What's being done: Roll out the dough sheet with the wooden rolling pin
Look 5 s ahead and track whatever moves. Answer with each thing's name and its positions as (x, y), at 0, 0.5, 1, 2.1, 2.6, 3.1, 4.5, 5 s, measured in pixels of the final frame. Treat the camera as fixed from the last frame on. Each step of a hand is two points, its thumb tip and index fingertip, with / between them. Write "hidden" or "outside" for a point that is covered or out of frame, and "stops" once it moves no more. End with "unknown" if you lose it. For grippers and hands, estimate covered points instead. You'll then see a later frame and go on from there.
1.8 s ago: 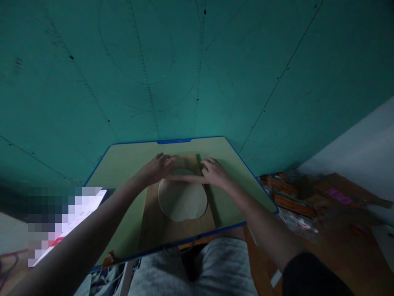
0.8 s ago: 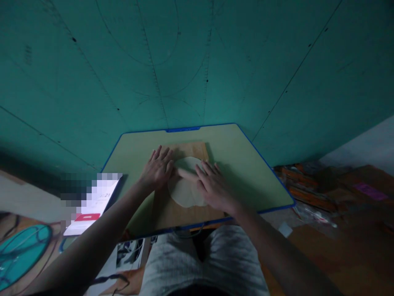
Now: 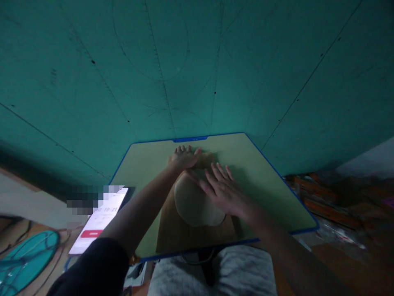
wooden rolling pin: (197, 180) (191, 182) (178, 185) (175, 188) (189, 192) (185, 195) (174, 201) (170, 207)
right hand: (202, 185)/(204, 170) (187, 204)/(188, 178) (165, 225)/(161, 198) (160, 236)/(158, 202) (186, 202)/(191, 179) (183, 208)/(188, 185) (184, 196)/(186, 180) (182, 212)/(181, 192)

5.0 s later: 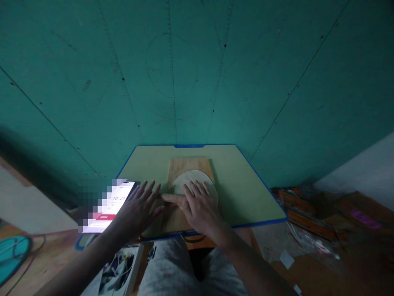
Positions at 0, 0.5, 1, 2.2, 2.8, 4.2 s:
wooden rolling pin: (172, 199) (183, 189) (185, 186) (181, 191) (187, 191) (198, 194)
left hand: (162, 207)/(160, 187) (169, 201)/(172, 184) (164, 212)/(179, 193) (187, 236)/(197, 223) (211, 231)/(215, 214) (184, 175)/(185, 175)
right hand: (183, 202)/(183, 186) (195, 170)/(192, 166) (186, 160)/(183, 159) (169, 157)/(164, 156) (175, 163)/(171, 161) (214, 203)/(211, 199)

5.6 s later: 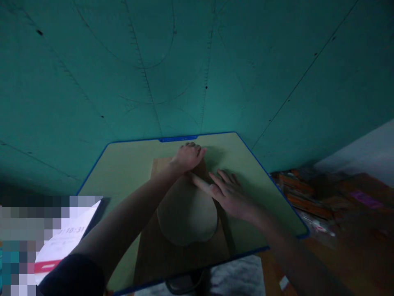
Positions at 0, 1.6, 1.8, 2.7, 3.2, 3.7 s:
wooden rolling pin: (201, 183) (188, 200) (196, 194) (184, 197) (175, 202) (199, 191)
left hand: (205, 148)/(199, 153) (178, 173)/(183, 168) (190, 165)/(192, 159) (181, 173)/(182, 161) (167, 184)/(171, 169) (196, 164)/(194, 160)
right hand: (211, 188)/(206, 177) (200, 215)/(192, 190) (206, 199)/(207, 180) (185, 217)/(187, 187) (181, 233)/(181, 200) (213, 193)/(219, 180)

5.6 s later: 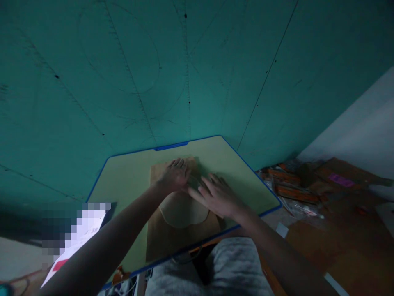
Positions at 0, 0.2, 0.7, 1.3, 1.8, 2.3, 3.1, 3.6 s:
wooden rolling pin: (194, 193) (197, 190) (188, 195) (164, 213) (191, 188) (187, 184) (176, 201) (174, 202)
left hand: (188, 172)/(189, 168) (195, 170)/(196, 168) (187, 175)/(186, 170) (162, 204)/(161, 186) (179, 171)/(178, 168) (177, 174)/(181, 171) (167, 189)/(168, 176) (167, 197)/(165, 183)
right hand: (199, 192)/(196, 184) (199, 188)/(200, 178) (185, 211)/(187, 188) (163, 244)/(162, 213) (203, 174)/(205, 171) (189, 174)/(195, 171) (180, 212)/(182, 188) (176, 204)/(174, 199)

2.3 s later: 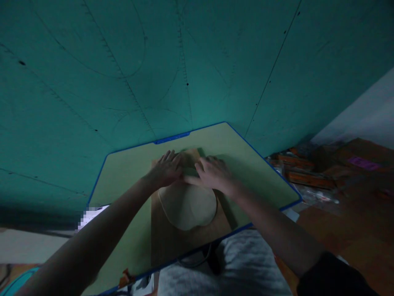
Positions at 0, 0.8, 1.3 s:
wooden rolling pin: (191, 179) (180, 199) (178, 200)
left hand: (179, 168)/(184, 165) (169, 187)/(170, 172) (170, 195)/(168, 180)
right hand: (192, 168)/(199, 164) (185, 212)/(185, 185) (180, 203)/(178, 197)

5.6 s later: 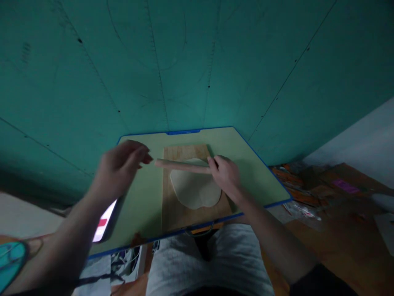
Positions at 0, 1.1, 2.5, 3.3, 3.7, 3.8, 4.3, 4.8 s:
wooden rolling pin: (186, 167) (183, 172) (184, 186) (193, 180) (145, 152) (145, 158) (145, 170) (151, 173)
left hand: (153, 150)/(155, 155) (177, 161)/(176, 155) (173, 194)/(174, 176) (169, 182)/(169, 179) (144, 166)/(142, 178) (143, 173)/(143, 188) (143, 192)/(145, 198) (147, 194)/(149, 198)
right hand: (209, 159)/(211, 167) (188, 162)/(190, 149) (198, 190)/(194, 177) (221, 173)/(217, 178) (196, 177)/(193, 173) (185, 187)/(185, 173) (171, 218)/(174, 187) (169, 220)/(168, 193)

